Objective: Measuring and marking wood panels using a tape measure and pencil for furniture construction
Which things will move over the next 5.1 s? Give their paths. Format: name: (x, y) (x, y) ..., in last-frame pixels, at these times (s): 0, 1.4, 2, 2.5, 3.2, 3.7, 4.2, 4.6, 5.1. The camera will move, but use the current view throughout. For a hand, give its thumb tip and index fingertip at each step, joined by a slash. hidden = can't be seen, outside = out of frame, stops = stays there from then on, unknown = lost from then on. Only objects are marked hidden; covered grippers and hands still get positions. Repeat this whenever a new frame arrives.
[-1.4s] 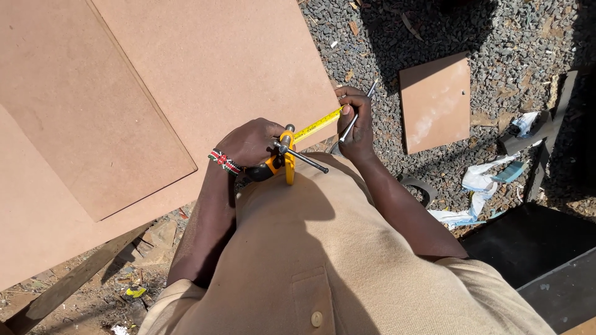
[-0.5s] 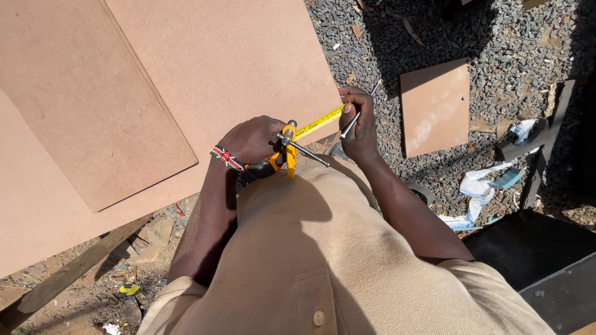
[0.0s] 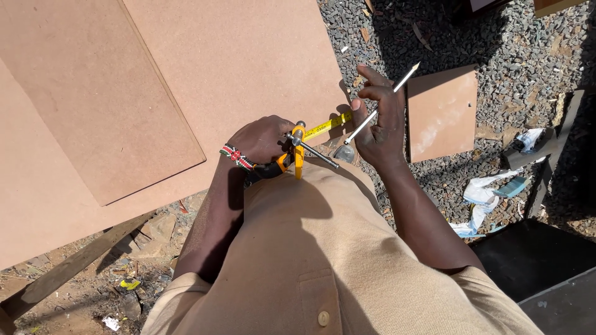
yellow and black tape measure: (270, 168) (220, 197) (141, 230) (146, 243) (160, 234) (162, 235) stops
pencil: (381, 104) (370, 106) (382, 107) (444, 184) (249, 154) (233, 182) (229, 187) stops
left hand: (286, 148)/(293, 146) (235, 176)/(248, 176) (173, 198)/(175, 210) (165, 206)/(163, 217) (169, 194)/(155, 215) (167, 192)/(160, 209) (172, 191)/(161, 209) stops
right hand: (356, 98)/(359, 96) (348, 106)/(347, 103) (360, 105)/(371, 109) (443, 161)/(431, 138) (218, 157)/(228, 155) (209, 178)/(209, 177) (208, 181)/(207, 179) stops

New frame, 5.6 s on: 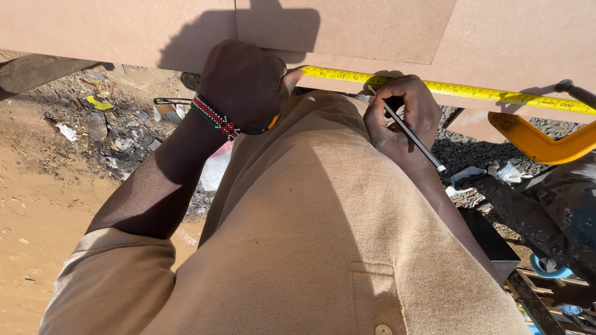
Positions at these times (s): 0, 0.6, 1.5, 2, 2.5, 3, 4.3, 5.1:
pencil: (406, 128) (409, 127) (412, 125) (418, 124) (408, 124) (409, 124) (423, 111) (424, 109)
left hand: (301, 75)/(262, 88) (303, 74)/(264, 88) (299, 74)/(274, 80) (298, 73)/(274, 78) (298, 71)/(267, 80) stops
right hand: (381, 96)/(379, 99) (382, 98)/(379, 99) (381, 97)/(381, 99) (384, 99)/(384, 102) (382, 95)/(379, 98) (381, 95)/(378, 99) (400, 79)/(408, 77) (400, 76)/(407, 80)

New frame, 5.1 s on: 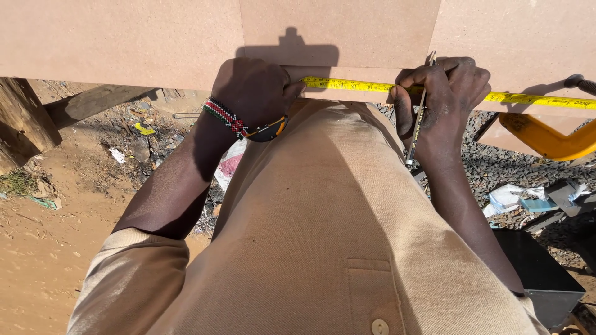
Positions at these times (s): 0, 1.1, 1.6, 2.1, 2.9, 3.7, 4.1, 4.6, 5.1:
pencil: (421, 110) (398, 112) (398, 114) (397, 113) (402, 113) (434, 108) stops
right hand: (394, 79)/(403, 84) (360, 93)/(361, 97) (361, 97)/(359, 100) (361, 95)/(359, 98) (361, 96)/(361, 98) (406, 87)/(416, 75) stops

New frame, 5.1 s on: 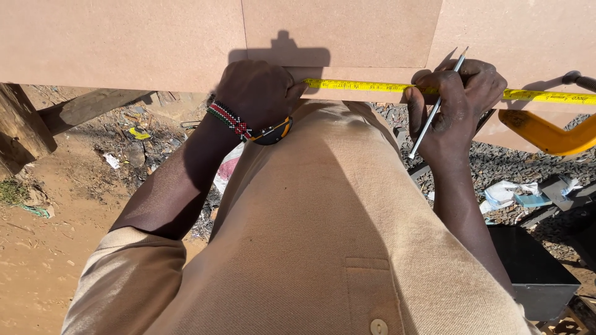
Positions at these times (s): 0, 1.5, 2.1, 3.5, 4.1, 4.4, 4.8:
pencil: (439, 104) (434, 105) (430, 106) (453, 136) (415, 126) (394, 124) (394, 119)
left hand: (307, 86)/(279, 98) (305, 87)/(279, 95) (305, 87)/(279, 97) (305, 86)/(279, 90) (308, 89)/(281, 89) (308, 89)/(283, 91) (309, 89)/(289, 87)
right hand: (410, 82)/(420, 79) (405, 84)/(414, 83) (402, 88)/(410, 75) (443, 90)/(416, 92) (383, 99)/(387, 98) (364, 100)/(368, 101) (361, 102)/(359, 104)

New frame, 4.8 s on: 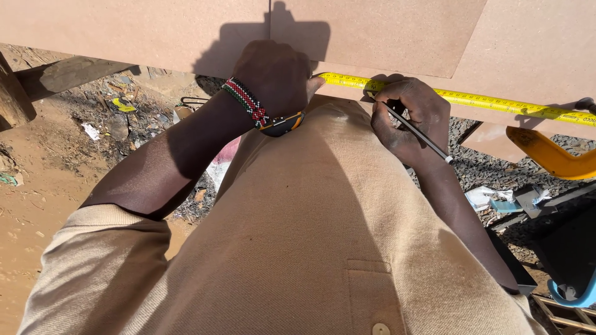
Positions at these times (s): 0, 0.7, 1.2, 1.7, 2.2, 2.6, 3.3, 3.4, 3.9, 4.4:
pencil: (410, 128) (411, 127) (411, 127) (447, 123) (448, 128) (443, 128) (436, 131) (460, 132) (468, 129) (415, 122)
left hand: (322, 85)/(300, 80) (323, 84)/(300, 85) (324, 84)/(299, 83) (321, 85)/(302, 87) (326, 84)/(299, 88) (320, 83)/(299, 83) (324, 85)/(293, 93) (325, 86)/(292, 93) (324, 87)/(293, 95) (324, 86)/(297, 93)
right hand: (379, 106)/(377, 108) (378, 103)/(375, 105) (379, 103)/(376, 107) (396, 104)/(399, 105) (402, 105)/(403, 109) (394, 105)/(399, 108) (393, 107)/(395, 109) (413, 111)/(417, 109) (421, 104)/(430, 106) (379, 99)/(379, 101)

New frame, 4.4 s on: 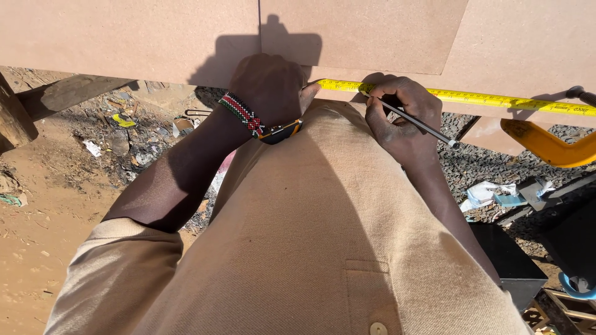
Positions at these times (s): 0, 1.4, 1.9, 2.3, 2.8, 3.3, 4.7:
pencil: (409, 118) (410, 116) (408, 117) (410, 116) (409, 117) (458, 143) (426, 160)
right hand: (372, 98)/(372, 100) (373, 97)/(372, 98) (372, 95)/(372, 97) (372, 98)/(371, 101) (373, 98)/(372, 99) (409, 123)/(411, 120) (394, 127)/(395, 131)

